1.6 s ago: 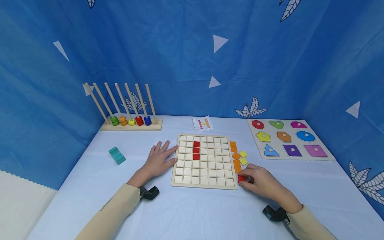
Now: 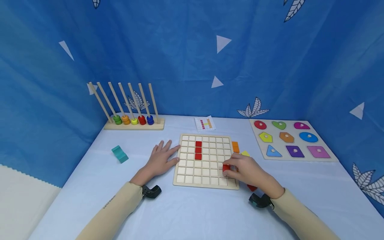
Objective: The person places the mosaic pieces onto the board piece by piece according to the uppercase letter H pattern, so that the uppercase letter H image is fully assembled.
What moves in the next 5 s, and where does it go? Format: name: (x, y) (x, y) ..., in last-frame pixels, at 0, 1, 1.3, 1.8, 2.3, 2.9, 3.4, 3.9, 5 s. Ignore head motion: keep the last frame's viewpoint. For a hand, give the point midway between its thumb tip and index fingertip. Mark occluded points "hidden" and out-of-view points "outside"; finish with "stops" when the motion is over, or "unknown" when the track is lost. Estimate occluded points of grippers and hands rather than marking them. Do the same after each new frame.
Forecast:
red square tile: (226, 169) (202, 163) (200, 162) stops
right hand: (223, 171) (198, 166) (196, 165) (195, 164) (194, 165) (195, 165) (195, 165) (196, 166) (221, 164)

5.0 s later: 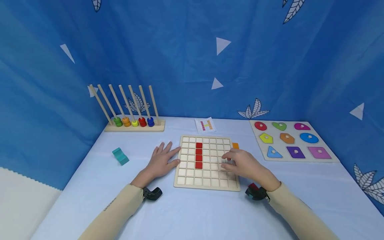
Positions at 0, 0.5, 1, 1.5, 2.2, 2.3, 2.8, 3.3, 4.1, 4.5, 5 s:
right hand: (222, 165) (240, 175) (249, 181) (249, 187) (250, 190) (250, 190) (250, 191) (250, 191) (250, 188) stops

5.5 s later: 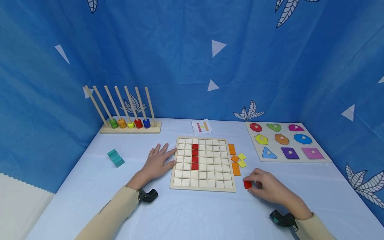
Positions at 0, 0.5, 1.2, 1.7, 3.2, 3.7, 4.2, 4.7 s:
red square tile: (248, 185) (248, 185) (248, 183) (248, 182) (227, 170) (214, 168) (201, 168) (197, 171)
right hand: (246, 189) (246, 189) (246, 187) (246, 186) (225, 174) (211, 172) (198, 172) (193, 174)

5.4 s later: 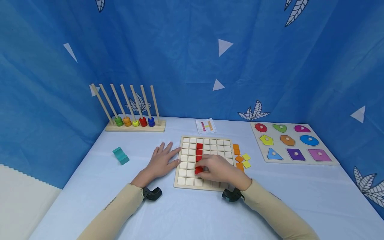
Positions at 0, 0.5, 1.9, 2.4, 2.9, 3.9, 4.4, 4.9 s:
right hand: (195, 174) (195, 175) (196, 176) (196, 176) (196, 176) (224, 163) (241, 158) (246, 156)

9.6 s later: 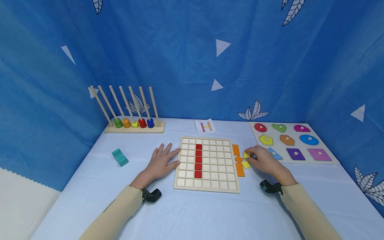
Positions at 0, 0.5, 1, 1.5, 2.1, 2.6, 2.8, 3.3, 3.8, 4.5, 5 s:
yellow square tile: (247, 155) (238, 154) (220, 154) (209, 158) (207, 158) stops
right hand: (245, 157) (237, 156) (219, 157) (208, 160) (206, 161) (205, 161) (205, 161) (205, 161) (205, 162) (205, 162) (213, 158)

